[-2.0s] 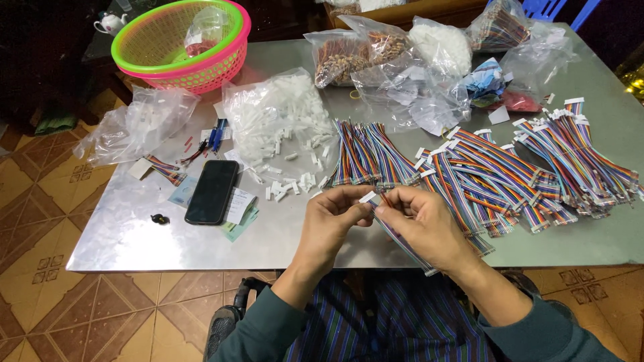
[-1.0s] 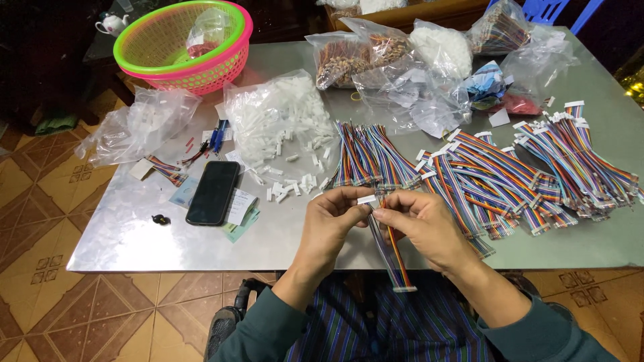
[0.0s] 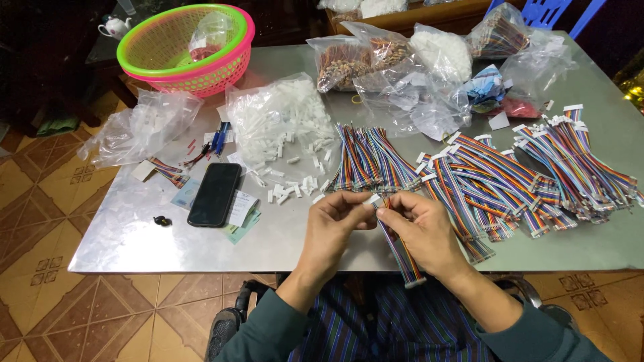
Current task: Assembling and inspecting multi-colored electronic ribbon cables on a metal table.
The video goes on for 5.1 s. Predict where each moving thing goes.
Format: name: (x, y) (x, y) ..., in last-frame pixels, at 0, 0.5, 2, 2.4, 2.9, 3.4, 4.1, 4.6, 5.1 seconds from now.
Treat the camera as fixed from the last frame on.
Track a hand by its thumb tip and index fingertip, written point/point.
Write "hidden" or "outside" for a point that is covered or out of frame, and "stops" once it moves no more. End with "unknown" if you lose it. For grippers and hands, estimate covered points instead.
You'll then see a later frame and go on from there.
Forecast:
rainbow ribbon cable: (397, 244) (398, 252) (405, 223) (416, 238) (404, 261) (406, 264) (414, 247) (419, 256) (423, 258)
left hand: (373, 207)/(371, 197) (369, 198)/(371, 208) (418, 277)/(410, 279) (404, 238)/(382, 214) (390, 210)/(386, 218) (389, 215)/(380, 217) (373, 208)/(372, 203) (372, 202)/(375, 199) (376, 203)/(378, 197)
right hand: (381, 210)/(379, 215) (373, 219)/(373, 229) (406, 204)/(410, 202) (406, 203)/(408, 209) (387, 223)/(384, 225) (388, 226)/(385, 228) (394, 211)/(392, 211) (390, 212)/(390, 214) (397, 209)/(396, 213)

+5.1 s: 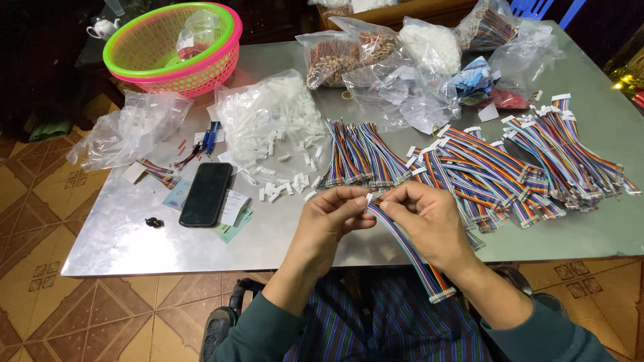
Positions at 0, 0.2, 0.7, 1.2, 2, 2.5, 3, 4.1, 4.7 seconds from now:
rainbow ribbon cable: (412, 251) (414, 251) (411, 256) (382, 220) (372, 213) (388, 229) (379, 246) (383, 249) (436, 192)
left hand: (364, 198)/(366, 193) (370, 204)/(369, 192) (371, 207)/(369, 195) (367, 205)/(365, 193) (369, 206)/(367, 194) (367, 207)/(362, 191) (366, 205)/(364, 189) (367, 203)/(362, 192) (354, 200)/(352, 196)
right hand: (385, 204)/(384, 208) (386, 204)/(383, 208) (386, 207)/(386, 213) (386, 200)/(381, 206) (383, 203)/(377, 211) (375, 207)/(374, 206) (371, 214)/(371, 214) (371, 212)/(365, 210) (409, 155)/(411, 141)

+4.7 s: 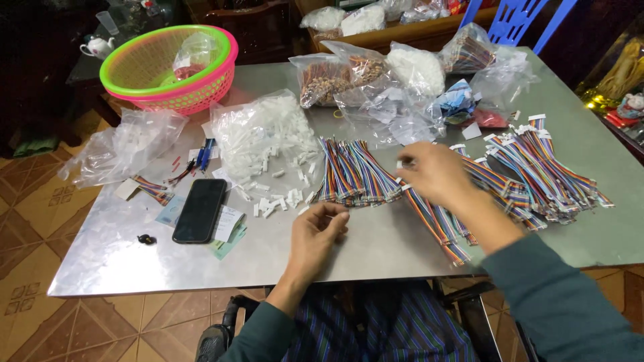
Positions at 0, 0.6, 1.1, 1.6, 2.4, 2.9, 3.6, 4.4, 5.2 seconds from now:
rainbow ribbon cable: (423, 206) (429, 194) stops
rainbow ribbon cable: hidden hidden (372, 174) (361, 198) (366, 202) (365, 205) (389, 216) (403, 252) (399, 281)
left hand: (347, 215)/(344, 211) (351, 217)/(350, 214) (351, 218)/(350, 215) (355, 216)/(358, 221) (367, 242)/(368, 247) (368, 244)/(367, 248) (376, 256)/(370, 265) (393, 293)/(388, 301) (377, 239)/(368, 239)
right hand: (398, 171)/(400, 158) (384, 192)/(382, 170) (373, 190)/(378, 180) (370, 206)/(368, 206) (364, 233)/(365, 234) (363, 235)/(364, 235) (366, 237)/(375, 251) (391, 218)/(401, 224) (366, 254)/(376, 257)

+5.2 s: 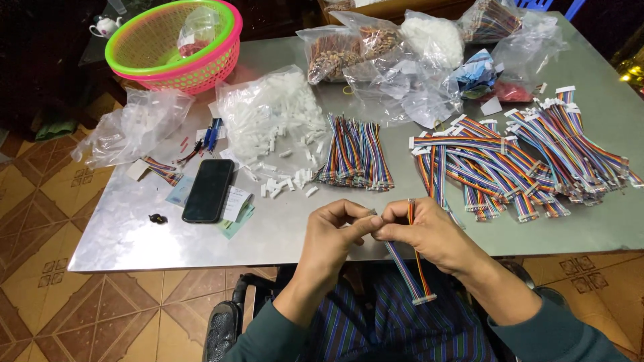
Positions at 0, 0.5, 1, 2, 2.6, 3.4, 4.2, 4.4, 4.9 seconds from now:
rainbow ribbon cable: (406, 261) (407, 215) (394, 203) (396, 195) (394, 196) (384, 200) stops
small white connector housing: (311, 191) (311, 191) (326, 190) (360, 188) (362, 190) stops
left hand: (383, 219)/(374, 219) (370, 204)/(369, 212) (316, 196)/(309, 187) (354, 185)/(360, 175) (357, 186)/(363, 176) (360, 203)/(362, 183) stops
right hand: (372, 235)/(382, 237) (369, 221)/(374, 225) (374, 205)/(374, 205) (375, 200)/(377, 202) (377, 203)/(378, 207) (375, 204)/(378, 213) (376, 205)/(372, 212) (372, 204)/(371, 210) (371, 204)/(366, 210)

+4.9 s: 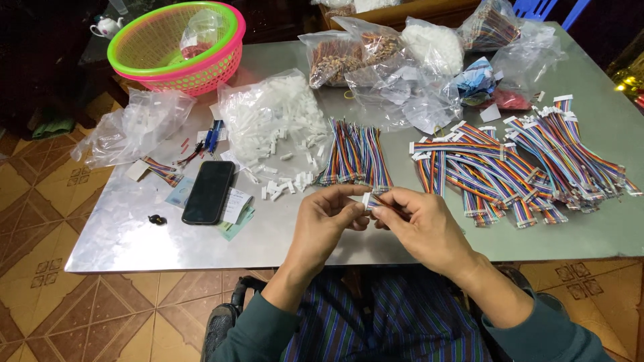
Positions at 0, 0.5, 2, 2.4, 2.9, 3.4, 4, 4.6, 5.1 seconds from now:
rainbow ribbon cable: (382, 205) (374, 213) (393, 213) (403, 233) (391, 238) (409, 253) (416, 264) (418, 266) (387, 222)
small white connector housing: (366, 200) (368, 200) (388, 162) (375, 188) (370, 201) (366, 214) (367, 210) stops
left hand: (363, 206)/(367, 190) (368, 201)/(373, 210) (407, 260)/(402, 264) (410, 261)/(387, 263) (372, 206)/(373, 208) (365, 213)/(366, 206) (364, 205)/(368, 199) (376, 219)/(372, 200) (372, 215)/(369, 198)
right hand: (374, 210)/(369, 216) (371, 209)/(367, 219) (396, 199)/(397, 200) (395, 197)/(397, 202) (377, 216)/(376, 219) (382, 211)/(382, 211) (380, 215)/(379, 215) (385, 213)/(386, 216) (386, 213)/(374, 218)

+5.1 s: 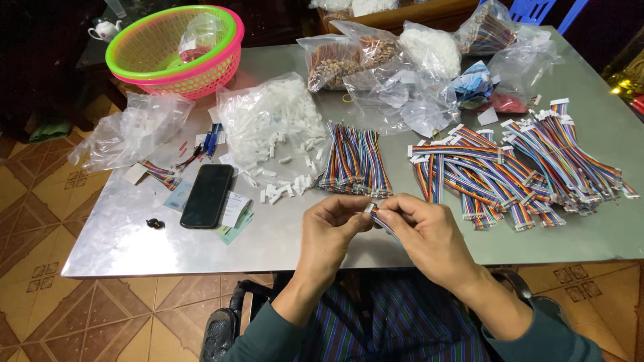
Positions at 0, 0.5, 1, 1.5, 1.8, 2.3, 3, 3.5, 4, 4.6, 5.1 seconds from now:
rainbow ribbon cable: (386, 223) (390, 228) (394, 216) (467, 182) stops
rainbow ribbon cable: hidden hidden hidden (377, 165) (379, 163) (378, 180) (391, 188) (401, 200) (406, 226) (399, 259) (400, 219)
left hand: (371, 217)/(368, 199) (373, 217)/(372, 201) (374, 216)/(370, 199) (362, 216)/(363, 207) (363, 215)/(364, 208) (378, 223)/(375, 220) (380, 227)/(379, 236) (385, 241)/(383, 251) (393, 260)/(394, 268) (390, 217)/(383, 216) (372, 208)/(371, 214)
right hand: (386, 214)/(373, 219) (384, 208)/(373, 214) (395, 202)/(388, 212) (376, 187)/(391, 169) (386, 167)/(388, 169) (376, 211)/(377, 210) (386, 219)/(387, 226) (381, 226)/(378, 224) (399, 202)/(403, 202) (372, 232)/(380, 235) (371, 223)/(373, 226)

